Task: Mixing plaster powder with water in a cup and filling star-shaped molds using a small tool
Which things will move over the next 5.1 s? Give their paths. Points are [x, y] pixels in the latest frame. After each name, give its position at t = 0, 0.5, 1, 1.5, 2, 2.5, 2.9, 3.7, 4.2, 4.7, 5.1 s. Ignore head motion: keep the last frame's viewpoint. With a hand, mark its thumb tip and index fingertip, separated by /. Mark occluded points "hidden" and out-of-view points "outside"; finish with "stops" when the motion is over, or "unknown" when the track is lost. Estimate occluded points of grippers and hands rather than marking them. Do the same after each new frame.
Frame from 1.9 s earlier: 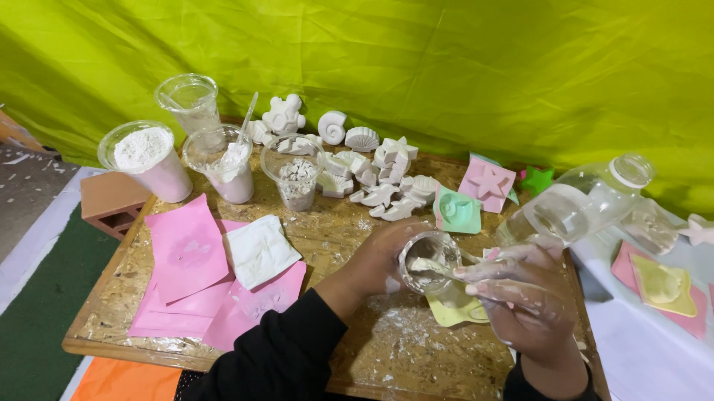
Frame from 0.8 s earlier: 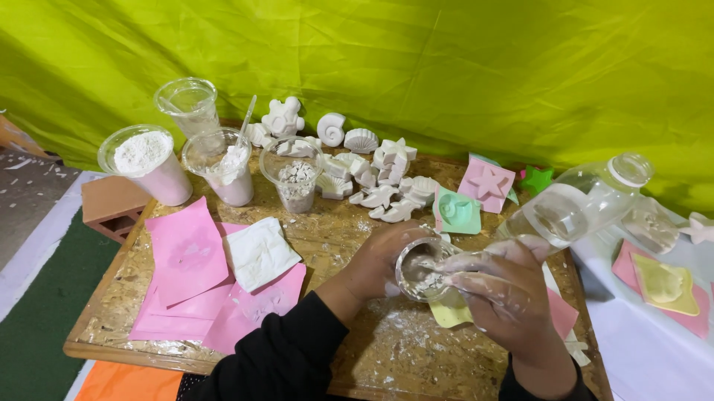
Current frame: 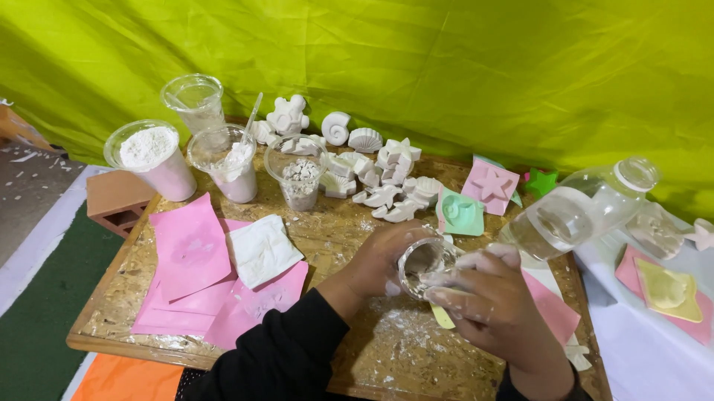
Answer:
small clear plaster mixing cup: [427, 267] [425, 271] [429, 265] [430, 261] [425, 264] [425, 270] [428, 276] [421, 270] [424, 283] [429, 276] [431, 272]
plaster-coated clear plastic spoon: [435, 280] [426, 284] [440, 273] [448, 262] [435, 275] [431, 285] [436, 285] [431, 288] [430, 297] [434, 284] [446, 266]
left hand: [438, 278]/[440, 242] [438, 270]/[438, 244] [442, 265]/[432, 236] [438, 253]/[427, 229] [436, 265]/[430, 237] [437, 287]/[435, 243] [435, 301]/[440, 246] [438, 286]/[430, 244] [415, 311]/[431, 251] [440, 283]/[435, 243] [443, 269]/[430, 239]
right hand: [449, 301]/[432, 295] [440, 289]/[428, 291] [448, 276]/[445, 270] [474, 279]/[480, 279] [456, 295]/[446, 291] [454, 298]/[446, 299] [458, 295]/[448, 299] [442, 301]/[425, 303] [453, 324]/[432, 303] [451, 286]/[440, 280] [467, 275]/[464, 271]

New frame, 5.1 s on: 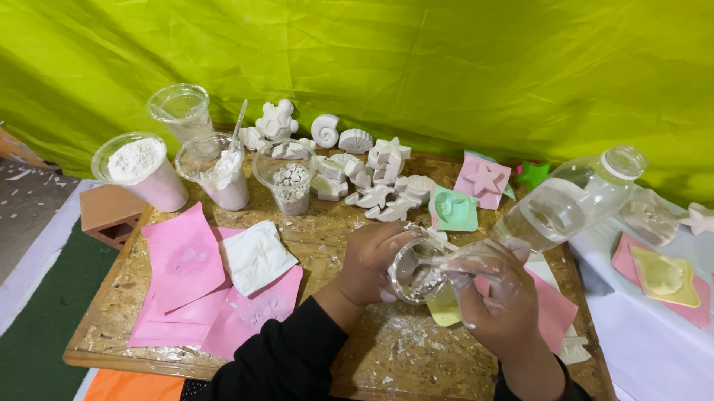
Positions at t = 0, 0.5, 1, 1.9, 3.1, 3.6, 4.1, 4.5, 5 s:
small clear plaster mixing cup: [421, 270] [417, 270] [419, 281] [419, 267] [396, 245] [398, 232] [387, 223] [378, 219] [377, 213]
plaster-coated clear plastic spoon: [436, 263] [424, 288] [422, 294] [427, 280] [428, 267] [429, 245] [418, 231] [408, 224] [409, 224]
pink silicone star mold: [482, 180] [482, 180] [482, 180] [482, 180] [482, 180] [482, 180] [482, 175] [488, 165] [415, 299]
left hand: [432, 266]/[418, 237] [429, 289]/[423, 242] [437, 300]/[426, 251] [423, 297]/[421, 236] [391, 281]/[400, 214] [411, 257]/[393, 207] [401, 240]/[379, 197] [393, 235]/[371, 194] [383, 235]/[367, 179]
right hand: [458, 271]/[454, 267] [433, 302]/[418, 304] [454, 311]/[433, 310] [429, 294]/[431, 282] [474, 238]/[465, 219] [448, 242]/[448, 214] [479, 189]/[475, 169] [484, 175]/[488, 157] [440, 332]/[430, 296]

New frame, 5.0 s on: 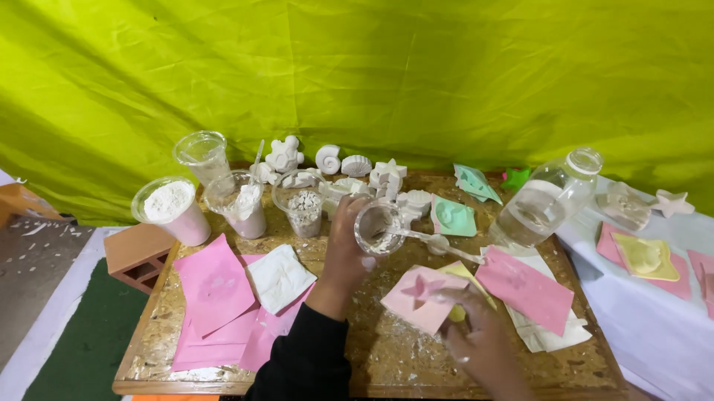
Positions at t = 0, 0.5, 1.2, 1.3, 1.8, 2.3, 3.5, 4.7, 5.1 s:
small clear plaster mixing cup: [380, 228] [407, 268] [425, 297] [424, 296] [427, 295] [429, 292] [436, 296] [394, 253] [395, 251]
plaster-coated clear plastic spoon: [409, 234] [432, 288] [434, 310] [431, 308] [436, 304] [432, 307] [467, 296] [443, 311] [434, 311]
pink silicone star mold: [423, 297] [410, 331] stops
left hand: [388, 247]/[369, 200] [416, 255]/[414, 235] [433, 283]/[432, 272] [431, 285]/[433, 268] [434, 291]/[429, 265] [438, 322]/[432, 269] [430, 310]/[442, 273] [394, 288]/[398, 245] [394, 284]/[398, 245]
right hand: [449, 327]/[436, 296] [454, 345]/[471, 307] [445, 319]/[444, 318] [440, 320]/[440, 316] [456, 322]/[472, 306] [443, 323]/[434, 320] [484, 300]/[490, 292] [469, 305]/[475, 296] [459, 310]/[449, 293]

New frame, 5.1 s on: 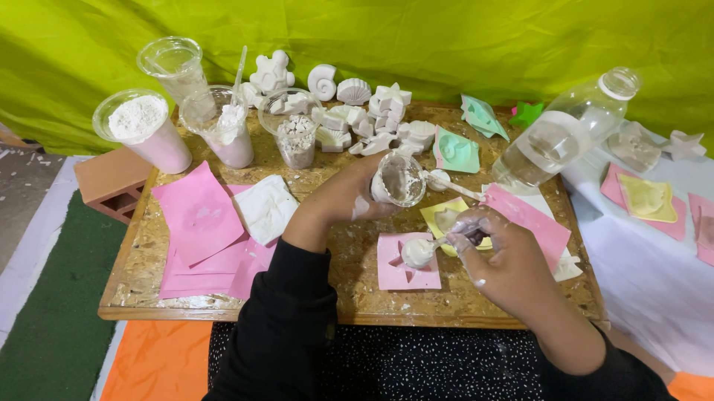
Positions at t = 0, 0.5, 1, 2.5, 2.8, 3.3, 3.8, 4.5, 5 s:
small clear plaster mixing cup: [398, 180] [400, 181] [401, 182] [407, 185] [413, 189] [417, 192] [423, 207] [428, 223] [432, 234]
plaster-coated clear plastic spoon: [437, 243] [435, 245] [436, 249] [434, 265] [431, 264] [444, 263] [476, 248] [442, 239] [443, 234]
left hand: [395, 215]/[401, 174] [396, 213]/[404, 171] [395, 213]/[405, 174] [399, 216]/[418, 160] [400, 211]/[428, 167] [417, 212]/[431, 166] [420, 245]/[432, 172] [440, 221]/[442, 190] [443, 226]/[442, 192]
right hand: [464, 242]/[455, 225] [454, 247]/[444, 225] [465, 256]/[449, 243] [454, 280]/[448, 272] [450, 282]/[443, 271] [478, 278]/[477, 272] [536, 285]/[547, 287] [453, 258]/[449, 258] [461, 255]/[445, 254]

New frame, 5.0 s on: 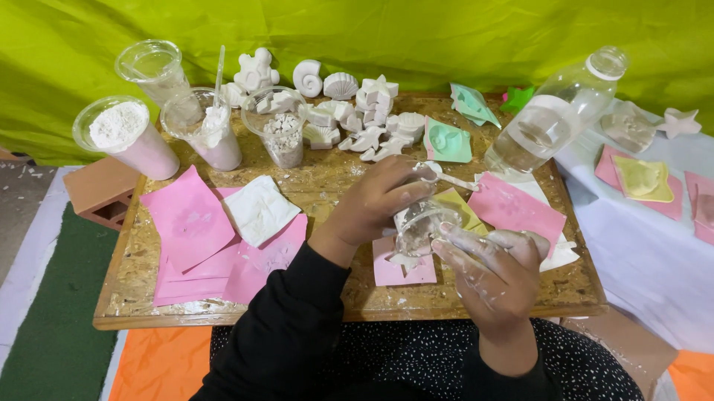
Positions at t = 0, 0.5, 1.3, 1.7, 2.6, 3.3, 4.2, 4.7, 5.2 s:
small clear plaster mixing cup: [425, 227] [432, 218] [438, 216] [404, 172] [400, 160] stops
plaster-coated clear plastic spoon: [436, 227] [445, 228] [482, 219] [481, 226] [440, 248] [434, 252] [426, 262] stops
left hand: [436, 218]/[433, 185] [434, 208]/[436, 180] [428, 224]/[443, 185] [403, 196]/[402, 148] [400, 191]/[385, 134] stops
right hand: [455, 248]/[440, 247] [450, 231]/[448, 218] [513, 217]/[515, 232] [533, 226]/[533, 233] [476, 257]/[480, 252] [477, 267]/[476, 262] [459, 280]/[449, 278] [457, 282]/[447, 279] [456, 276]/[446, 274]

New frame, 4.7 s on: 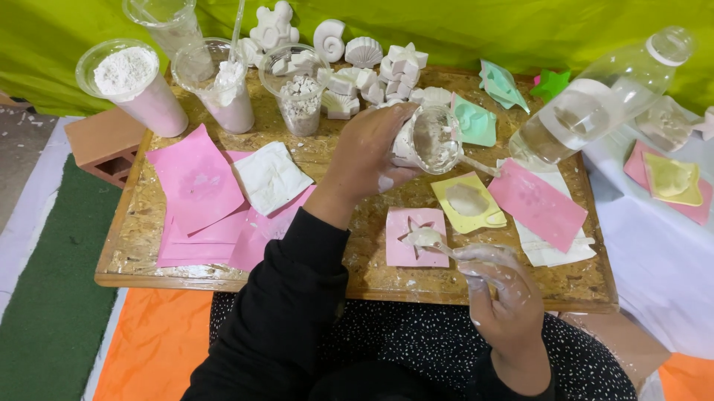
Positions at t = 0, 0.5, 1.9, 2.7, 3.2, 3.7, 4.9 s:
small clear plaster mixing cup: [427, 139] [428, 139] [429, 150] [433, 156] [433, 165] [449, 200] [451, 204]
plaster-coated clear plastic spoon: [443, 247] [445, 246] [452, 243] [449, 243] [456, 241] [479, 211] [477, 214]
left hand: [422, 172]/[416, 107] [420, 173]/[417, 106] [425, 176]/[424, 115] [425, 193]/[429, 124] [392, 180]/[441, 129] [424, 197]/[467, 167] [455, 184]/[460, 162]
right hand: [475, 271]/[465, 267] [476, 265]/[466, 262] [485, 266]/[475, 262] [482, 265]/[485, 254] [489, 264]/[494, 257] [498, 236]/[491, 234] [495, 225]/[497, 229]

